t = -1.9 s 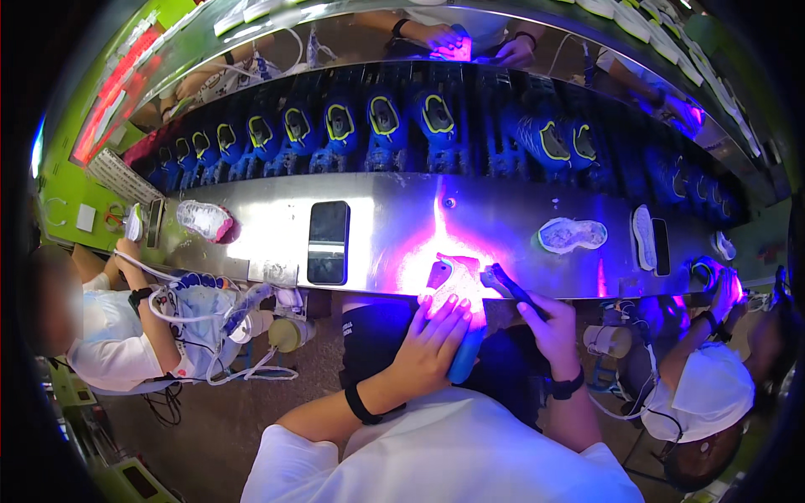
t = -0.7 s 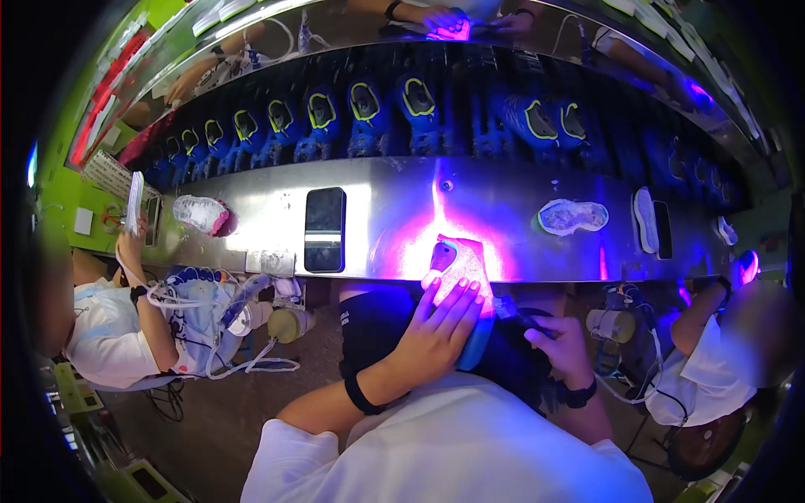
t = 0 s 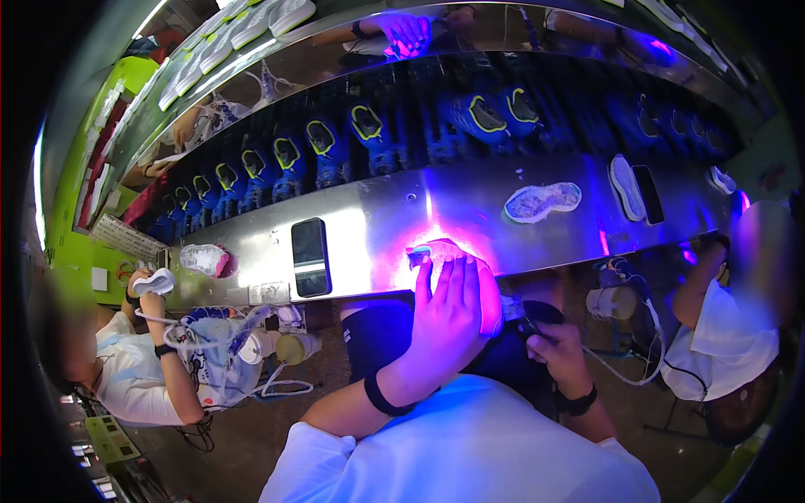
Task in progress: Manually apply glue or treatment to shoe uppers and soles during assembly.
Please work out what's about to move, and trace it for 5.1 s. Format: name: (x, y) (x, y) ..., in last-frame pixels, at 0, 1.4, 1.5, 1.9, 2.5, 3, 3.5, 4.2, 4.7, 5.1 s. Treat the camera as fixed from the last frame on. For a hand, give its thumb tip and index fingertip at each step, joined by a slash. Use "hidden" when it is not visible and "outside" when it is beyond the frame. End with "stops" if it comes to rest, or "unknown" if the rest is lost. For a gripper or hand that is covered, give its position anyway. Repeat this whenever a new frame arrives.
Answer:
black-handled glue brush: (528, 322) (504, 261) (509, 267) (512, 285) (517, 298) (496, 341) (470, 318) (467, 319) (439, 286) (503, 273)
blue shoe upper with lime collar: (460, 279) (441, 288) (443, 296) (454, 313) (453, 294) (398, 309) (392, 328) (397, 321) (354, 302) (357, 228)
left hand: (485, 303)/(476, 265) (447, 337)/(433, 254) (449, 347)/(439, 265) (459, 345)/(432, 279) (461, 300)/(434, 266) (401, 302)/(392, 276) (366, 299)/(393, 312) (375, 310)/(422, 337) (358, 320)/(360, 245) (364, 231)/(351, 201)
right hand: (529, 338)/(521, 333) (510, 281)/(507, 260) (512, 290)/(509, 269) (517, 304)/(513, 284) (520, 314)/(518, 296) (498, 359)/(498, 341) (485, 341)/(480, 311) (465, 338)/(462, 311) (440, 304)/(443, 278) (502, 298)/(507, 271)

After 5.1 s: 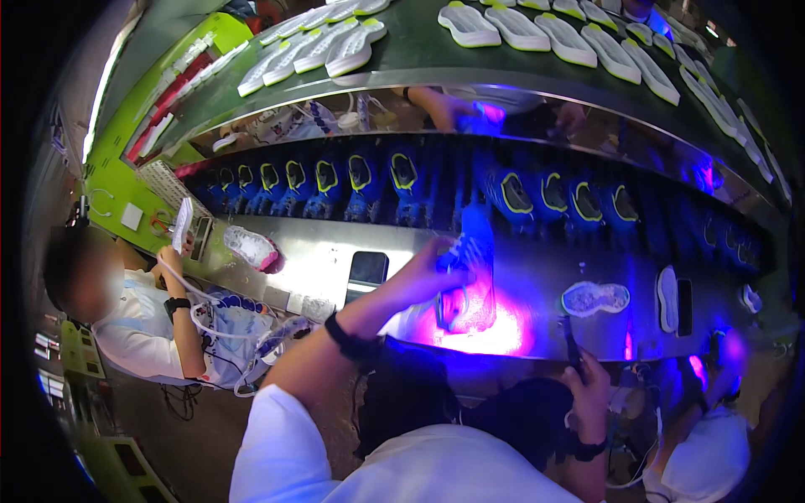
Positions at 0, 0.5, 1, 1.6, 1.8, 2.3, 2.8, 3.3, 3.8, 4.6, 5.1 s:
black-handled glue brush: (572, 348) (601, 344) (605, 326) (610, 335) (614, 340) (612, 330) (549, 347) (542, 354) (549, 374) (590, 391) (615, 352)
blue shoe upper with lime collar: (468, 274) (458, 182) (453, 176) stops
blue shoe upper with lime collar: (513, 195) (513, 195) (516, 187) (489, 181) stops
blue shoe upper with lime collar: (552, 195) (552, 195) (552, 195) (536, 188) (544, 205) (495, 327) (497, 354) (497, 357) (500, 351) (555, 333) (560, 314)
left hand: (473, 279)/(460, 244) (463, 157)/(451, 157) (526, 207)/(518, 172) (558, 215)/(559, 171) (555, 237)/(554, 192) (521, 340)/(535, 316) (510, 404)/(506, 361) (487, 396)/(505, 371) (498, 392)/(514, 362) (581, 364)/(579, 318) (587, 343)/(582, 285)
right hand: (566, 370)/(576, 348) (597, 368)/(604, 351) (601, 349)/(606, 331) (604, 358)/(608, 343) (607, 363)/(614, 345) (608, 350)/(610, 336) (556, 362)/(559, 349) (547, 369)/(549, 355) (551, 388)/(552, 376) (585, 405)/(582, 397) (612, 368)/(619, 351)

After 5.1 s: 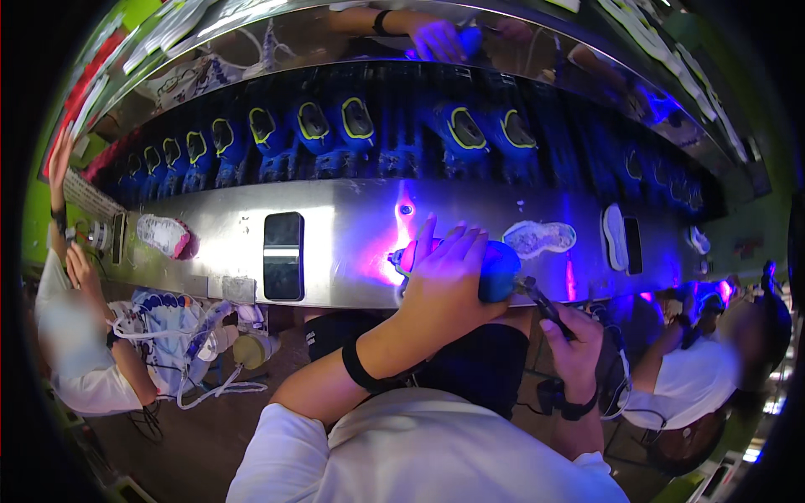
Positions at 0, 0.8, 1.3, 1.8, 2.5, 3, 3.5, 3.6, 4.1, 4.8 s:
black-handled glue brush: (545, 306) (526, 299) (523, 313) (510, 322) (503, 344) (529, 359) (507, 341) (491, 334) (476, 363) (512, 317)
blue shoe upper with lime collar: (465, 267) (456, 319) (460, 333) (457, 322) (435, 325) (445, 332) (414, 336) (403, 335) (381, 365) (448, 315)
left hand: (504, 299)/(488, 229) (446, 370)/(451, 285) (459, 369)/(441, 300) (461, 337)/(423, 286) (443, 335)/(416, 286) (448, 318)/(432, 303) (376, 311)/(420, 334) (369, 315)/(412, 342) (345, 329)/(392, 357) (454, 355)/(438, 269)
right hand: (543, 325)/(550, 304) (529, 319)/(529, 299) (524, 333)/(522, 316) (513, 341)/(513, 325) (507, 366)/(505, 347) (528, 380)/(530, 361) (515, 363)/(515, 334) (499, 355)/(499, 325) (465, 371)/(468, 348) (514, 337)/(520, 314)

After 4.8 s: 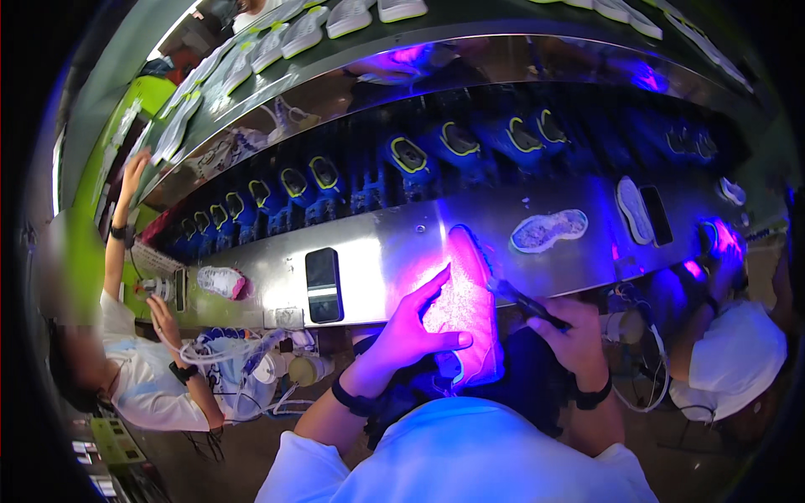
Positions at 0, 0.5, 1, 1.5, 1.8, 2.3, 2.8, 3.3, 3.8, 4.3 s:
black-handled glue brush: (528, 306) (568, 305) (560, 284) (561, 288) (581, 285) (578, 285) (585, 290) (577, 299) (495, 304) (484, 316)
blue shoe upper with lime collar: (467, 309) (348, 193) (327, 171) stops
blue shoe upper with lime collar: (407, 157) (407, 157) (386, 165) (383, 165) (362, 162) stops
blue shoe upper with lime collar: (458, 142) (458, 142) (458, 142) (458, 142) (445, 154) (431, 155) (456, 253) (455, 303) (427, 324) (429, 328)
left hand: (472, 341)/(458, 272) (367, 176)/(340, 172) (405, 158)/(380, 130) (406, 178)/(381, 134) (472, 178)/(442, 129) (452, 185)/(442, 145) (435, 305)/(458, 262) (478, 313)/(488, 285) (458, 369)/(435, 329) (434, 367)/(439, 340)
right hand: (533, 325)/(535, 302) (565, 334)/(569, 316) (556, 307)/(560, 289) (560, 313)/(564, 295) (575, 312)/(579, 293) (574, 308)/(575, 292) (580, 309)/(584, 289) (573, 324)/(577, 297) (504, 320)/(504, 295) (485, 330)/(486, 310)

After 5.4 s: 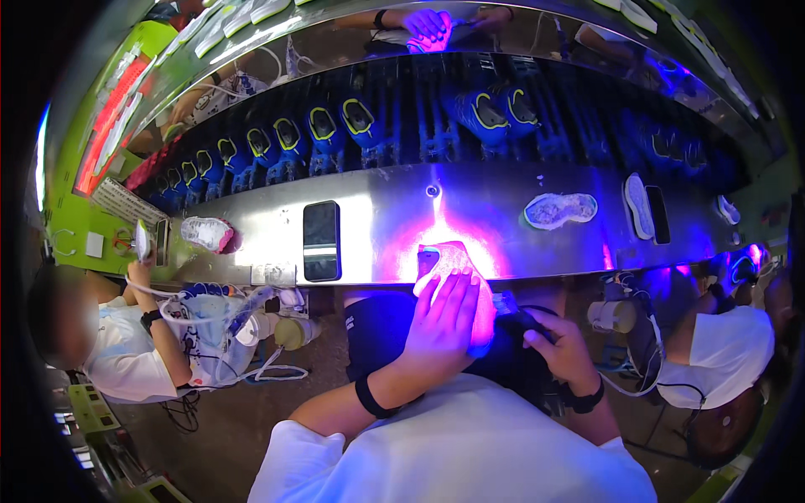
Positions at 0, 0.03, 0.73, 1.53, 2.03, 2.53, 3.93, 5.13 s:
black-handled glue brush: (526, 319) (527, 320) (556, 314) (529, 260) (531, 274) (547, 293) (556, 314) (518, 338)
blue shoe upper with lime collar: (458, 289) (459, 289) (484, 262) (469, 228) (464, 292) (494, 290) (467, 282) (426, 340)
left hand: (487, 335)/(477, 285) (488, 334)/(478, 283) (516, 287)/(499, 232) (450, 269)/(458, 201) (463, 342)/(457, 255) (506, 303)/(490, 273) (468, 270)/(451, 241) (396, 309)/(450, 314)
right hand: (526, 335)/(521, 311) (528, 335)/(523, 311) (548, 331)/(551, 304) (528, 281)/(528, 259) (533, 299)/(529, 265) (546, 310)/(543, 285) (563, 335)/(559, 304) (508, 343)/(508, 315)

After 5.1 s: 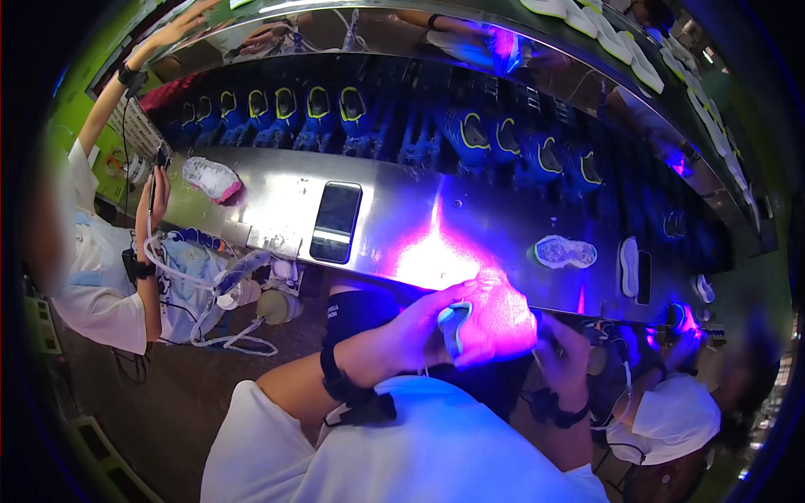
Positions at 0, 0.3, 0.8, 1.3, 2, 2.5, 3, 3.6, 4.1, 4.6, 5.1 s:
black-handled glue brush: (546, 334) (551, 280) (579, 293) (578, 282) (581, 275) (596, 291) (604, 278) (519, 281) (504, 295) (519, 314) (541, 325)
blue shoe upper with lime collar: (488, 321) (512, 282) (411, 127) (385, 102) stops
blue shoe upper with lime collar: (469, 133) (469, 133) (469, 133) (469, 133) (441, 119) (407, 113) stops
blue shoe upper with lime collar: (506, 138) (506, 138) (506, 138) (506, 138) (506, 138) (502, 133) (486, 247) (466, 287) (460, 289) (468, 286) (494, 283)
left hand: (466, 286)/(502, 302) (509, 306)/(512, 240) (429, 111)/(397, 102) (465, 113)/(449, 86) (462, 133)/(466, 87) (517, 164)/(507, 115) (498, 263)/(520, 240) (477, 332)/(477, 287) (451, 327)/(467, 297) (471, 327)/(485, 294) (504, 327)/(519, 278)
right hand: (536, 338)/(541, 312) (549, 295)/(554, 271) (572, 314)/(574, 299) (573, 299)/(576, 287) (577, 292)/(579, 279) (593, 307)/(594, 292) (598, 297)/(605, 272) (526, 294)/(527, 273) (504, 307)/(503, 287) (521, 329)/(521, 304) (542, 340)/(537, 314)

